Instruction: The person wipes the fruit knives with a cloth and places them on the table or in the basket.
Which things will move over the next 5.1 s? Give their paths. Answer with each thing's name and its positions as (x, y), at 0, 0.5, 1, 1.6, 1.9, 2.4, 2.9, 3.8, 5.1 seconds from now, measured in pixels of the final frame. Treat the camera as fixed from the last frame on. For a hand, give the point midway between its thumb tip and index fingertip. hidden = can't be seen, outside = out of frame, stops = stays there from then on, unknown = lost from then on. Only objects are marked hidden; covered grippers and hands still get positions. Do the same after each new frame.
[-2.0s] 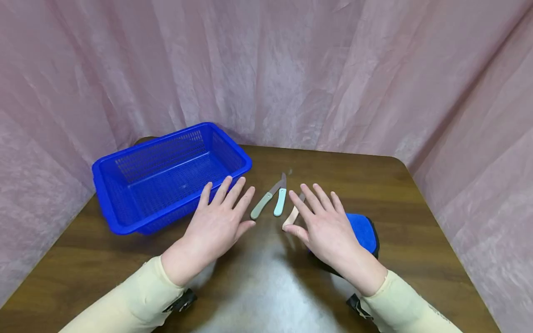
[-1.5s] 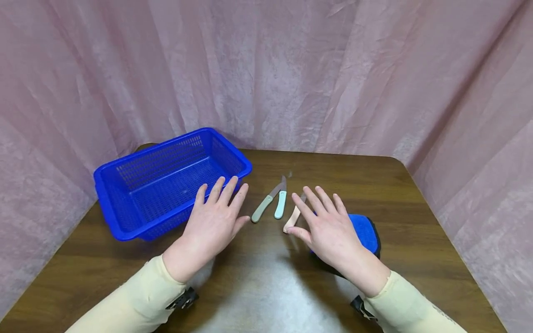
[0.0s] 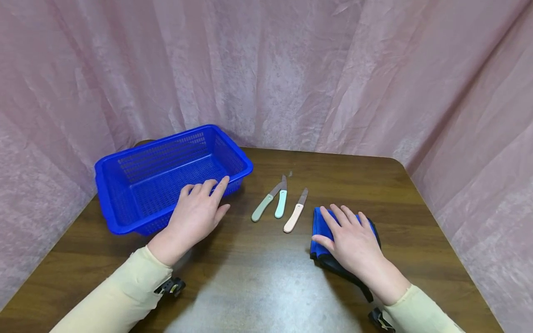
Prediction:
blue plastic basket: (172, 179) (178, 174) (185, 170) (187, 165) (186, 164) stops
left hand: (227, 191) (221, 190) (218, 187) (211, 187) (207, 187) (202, 187) (216, 187) (272, 213) (269, 198)

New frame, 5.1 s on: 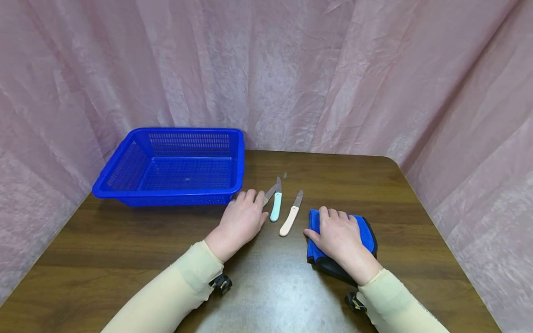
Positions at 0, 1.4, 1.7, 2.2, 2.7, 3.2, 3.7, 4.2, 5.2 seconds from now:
fruit knife with sage green handle: (266, 198) (265, 199) (265, 200) (267, 198) (267, 193) (263, 191) stops
blue and black cloth: (341, 243) (344, 244) (344, 244) (345, 243) (336, 237) (329, 222) (317, 212) (308, 210) (310, 209)
left hand: (263, 202) (257, 206) (255, 205) (254, 199) (256, 197) (254, 198) (250, 195) (252, 193) (254, 194)
right hand: (312, 220) (316, 221) (318, 224) (320, 219) (313, 208) (302, 194) (290, 181) (280, 180) (275, 186)

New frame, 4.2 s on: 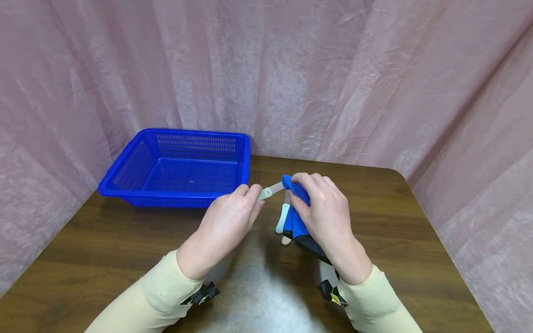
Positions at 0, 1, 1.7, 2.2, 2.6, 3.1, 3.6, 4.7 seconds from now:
blue and black cloth: (313, 219) (315, 219) (322, 217) (328, 214) (333, 213) (339, 213) (327, 217) (315, 223)
right hand: (286, 187) (281, 193) (288, 189) (296, 185) (300, 183) (308, 182) (295, 188) (281, 201)

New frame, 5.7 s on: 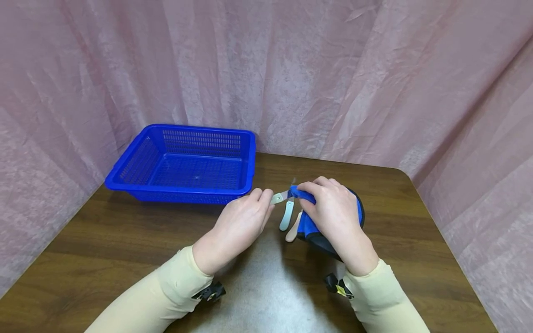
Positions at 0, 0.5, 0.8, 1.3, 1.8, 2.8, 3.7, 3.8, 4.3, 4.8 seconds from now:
blue and black cloth: (329, 220) (335, 219) (337, 219) (342, 220) (346, 220) (341, 222) stops
right hand: (297, 193) (303, 191) (306, 188) (310, 188) (314, 187) (310, 189) stops

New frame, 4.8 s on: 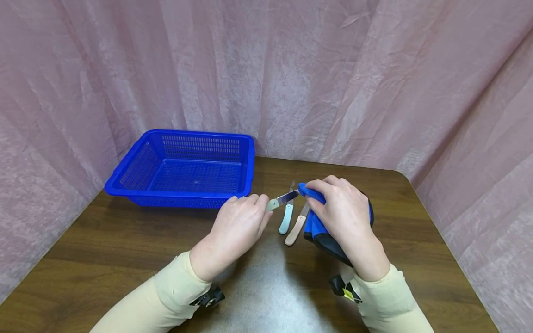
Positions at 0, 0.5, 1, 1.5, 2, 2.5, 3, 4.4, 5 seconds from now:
blue and black cloth: (337, 224) (328, 225) (324, 227) (326, 226) (330, 225) (335, 224) (343, 223) (328, 229) (329, 229)
right hand: (305, 191) (291, 200) (287, 204) (290, 201) (295, 198) (302, 194) (310, 191) (289, 204) (290, 204)

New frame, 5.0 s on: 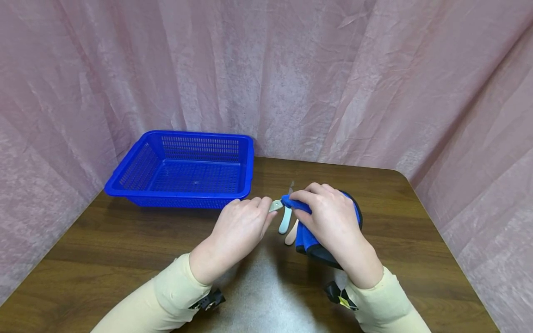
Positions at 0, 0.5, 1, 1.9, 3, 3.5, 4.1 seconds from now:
fruit knife with sage green handle: (276, 204) (277, 205) (276, 205) (277, 204) (272, 204) (258, 200) (244, 190)
blue and black cloth: (328, 228) (331, 228) (335, 226) (342, 223) (345, 222) (345, 226) (338, 227)
left hand: (268, 211) (268, 211) (268, 212) (268, 212) (262, 211) (248, 204) (234, 195)
right hand: (289, 203) (293, 201) (300, 197) (309, 191) (313, 192) (309, 197) (303, 203)

